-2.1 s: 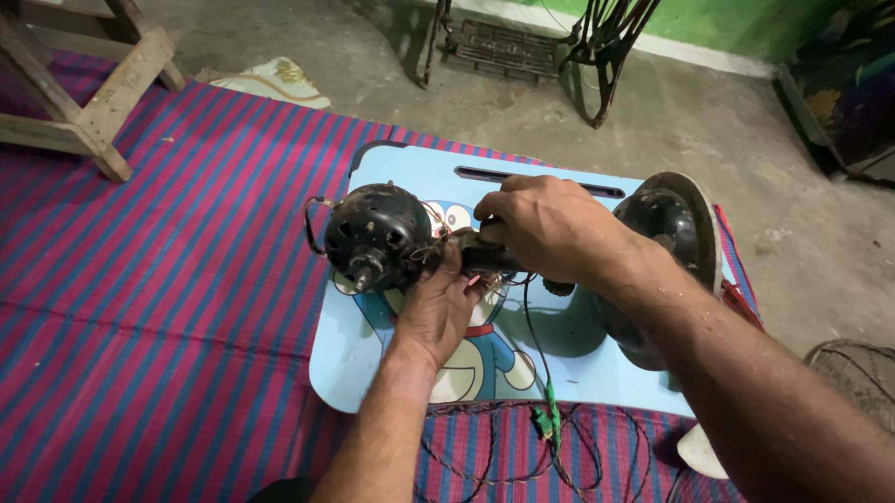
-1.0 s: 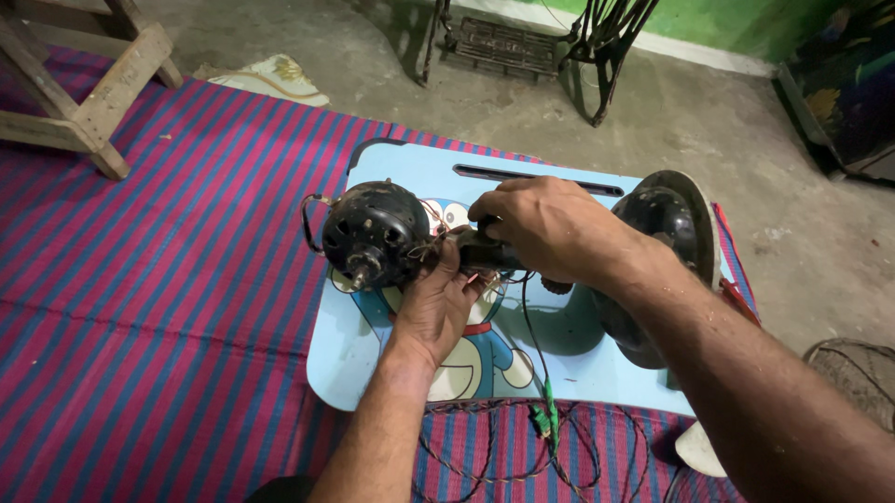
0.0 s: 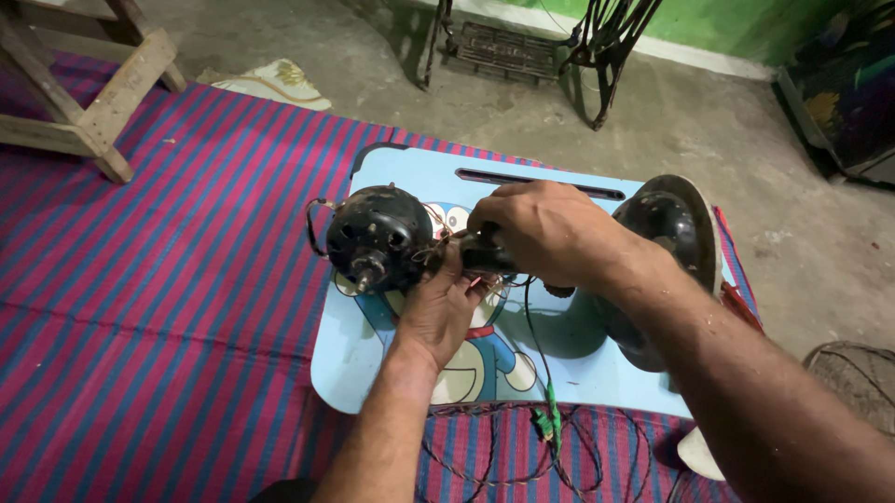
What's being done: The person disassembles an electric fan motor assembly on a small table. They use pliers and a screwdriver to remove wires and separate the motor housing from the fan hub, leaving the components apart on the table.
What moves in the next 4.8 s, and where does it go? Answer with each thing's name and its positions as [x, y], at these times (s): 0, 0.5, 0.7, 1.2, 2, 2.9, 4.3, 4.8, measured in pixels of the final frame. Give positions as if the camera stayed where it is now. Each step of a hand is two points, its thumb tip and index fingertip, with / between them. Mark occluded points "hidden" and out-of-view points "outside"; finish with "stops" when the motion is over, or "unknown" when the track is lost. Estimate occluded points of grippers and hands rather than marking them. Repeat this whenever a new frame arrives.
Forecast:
right hand: [506, 238]/[481, 225] [489, 235]/[482, 217] [502, 236]/[480, 222] [475, 243]/[488, 221] [480, 237]/[486, 213] [485, 238]/[475, 215] [498, 234]/[475, 222] [505, 229]/[477, 205]

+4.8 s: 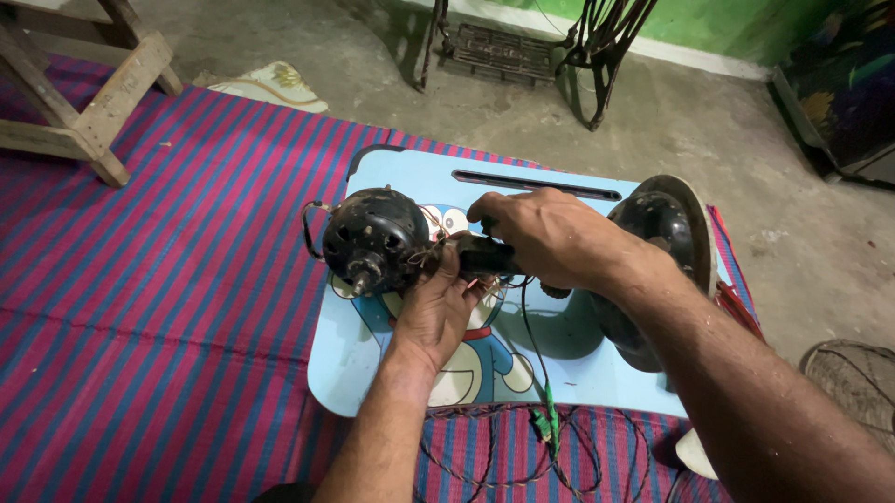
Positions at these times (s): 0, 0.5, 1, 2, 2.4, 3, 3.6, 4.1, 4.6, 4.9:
black table fan body (motor on pedestal stand): [492, 261] [492, 261] [496, 261] [498, 261] [498, 262] [497, 264] [499, 264] [505, 263] [517, 265] [516, 264]
small black screw knob: [488, 224] [492, 226] [500, 220] [509, 218] [502, 221] [500, 224] [505, 223] [522, 208] [641, 152] [700, 157]
right hand: [501, 232]/[473, 208] [512, 229]/[483, 211] [510, 218]/[484, 200] [509, 227]/[495, 198] [508, 233]/[495, 203] [509, 234]/[495, 208] [510, 232]/[496, 204] [523, 226]/[523, 196] [643, 175]/[651, 139] [696, 174]/[725, 133]

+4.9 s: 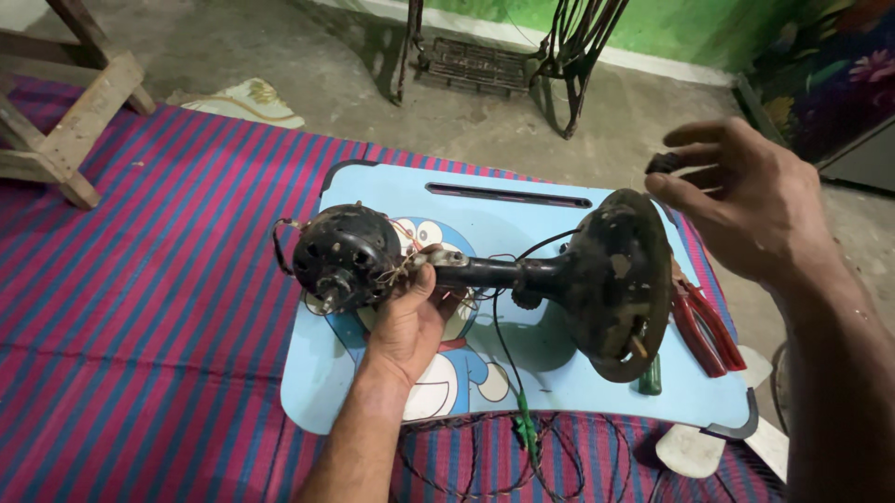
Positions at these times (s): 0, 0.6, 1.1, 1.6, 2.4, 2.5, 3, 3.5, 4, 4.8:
small black screw knob: [661, 165] [692, 223] [690, 277] [679, 295] [666, 303] [665, 303] [665, 303] [664, 303] [672, 305] [672, 305]
right hand: [658, 181]/[684, 140] [683, 235]/[699, 211] [681, 289]/[700, 265] [673, 306]/[680, 284] [663, 314]/[670, 292] [662, 313]/[669, 291] [661, 314]/[666, 293] [663, 313]/[666, 291] [715, 216]/[729, 194] [494, 314]/[500, 247]

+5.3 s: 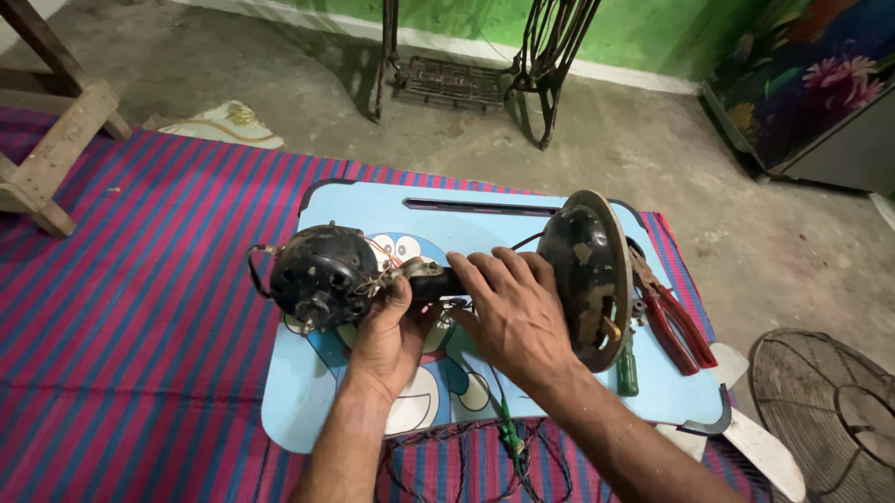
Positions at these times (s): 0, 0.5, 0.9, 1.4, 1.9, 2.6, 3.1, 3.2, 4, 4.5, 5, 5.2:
left hand: [396, 280]/[417, 264] [397, 280]/[423, 265] [398, 282]/[421, 266] [381, 277]/[412, 266] [385, 292]/[406, 274] [405, 332]/[389, 317] [344, 317]/[269, 218] [345, 322]/[275, 220] [333, 320]/[283, 250] [330, 323]/[290, 251] [334, 329]/[289, 262] [336, 318]/[294, 269]
right hand: [452, 313]/[454, 253] [452, 311]/[432, 257] [453, 300]/[432, 253] [449, 302]/[429, 255] [451, 298]/[430, 252] [459, 294]/[432, 253] [455, 291]/[433, 252] [456, 291]/[433, 253] [449, 307]/[432, 252] [450, 298]/[434, 252] [464, 292]/[437, 257] [462, 306]/[439, 258]

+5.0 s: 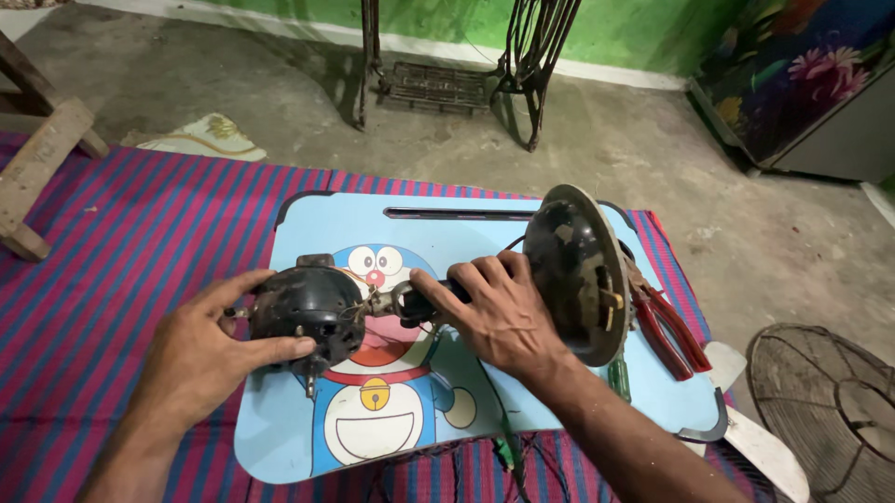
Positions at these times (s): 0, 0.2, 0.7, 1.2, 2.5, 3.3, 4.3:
black table fan body (motor on pedestal stand): [439, 293] [439, 298] [438, 298] [435, 292] [430, 278] [427, 274] [435, 268]
left hand: [314, 349]/[268, 281] [315, 338]/[273, 289] [317, 342]/[276, 295] [319, 350]/[283, 290] [353, 368]/[285, 312] [398, 353]/[356, 290] [413, 295]/[402, 280]
right hand: [446, 306]/[416, 271] [445, 321]/[419, 273] [448, 317]/[423, 272] [446, 306]/[421, 266] [447, 298]/[418, 269] [447, 298]/[417, 267] [446, 304]/[434, 256]

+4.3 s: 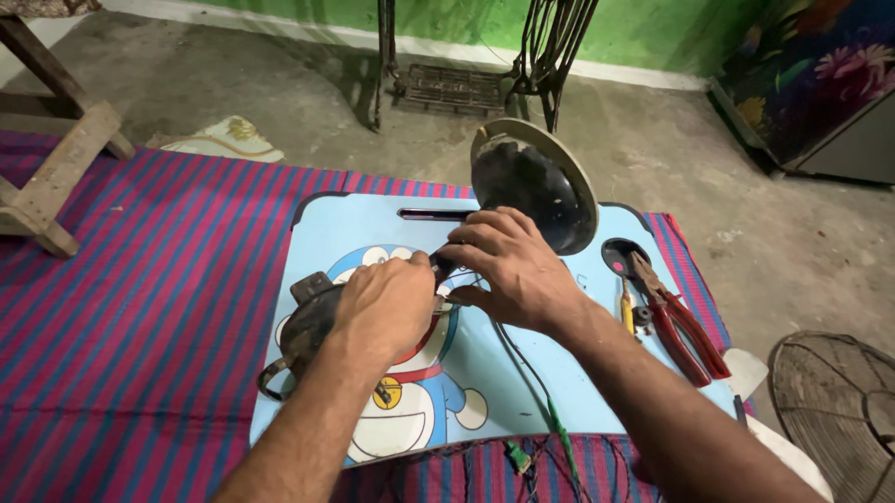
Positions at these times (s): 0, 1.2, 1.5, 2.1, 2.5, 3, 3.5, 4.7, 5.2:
left hand: [423, 292]/[412, 278] [428, 292]/[409, 275] [428, 299]/[410, 273] [414, 305]/[411, 287] [409, 312]/[417, 285] [417, 315]/[421, 283] [411, 312]/[421, 282] [402, 308]/[417, 281] [417, 319]/[417, 286]
right hand: [454, 301]/[443, 253] [448, 286]/[435, 256] [450, 290]/[433, 260] [441, 290]/[435, 265] [444, 291]/[435, 269] [449, 290]/[437, 267] [451, 292]/[437, 270] [453, 299]/[437, 281] [452, 292]/[441, 266]

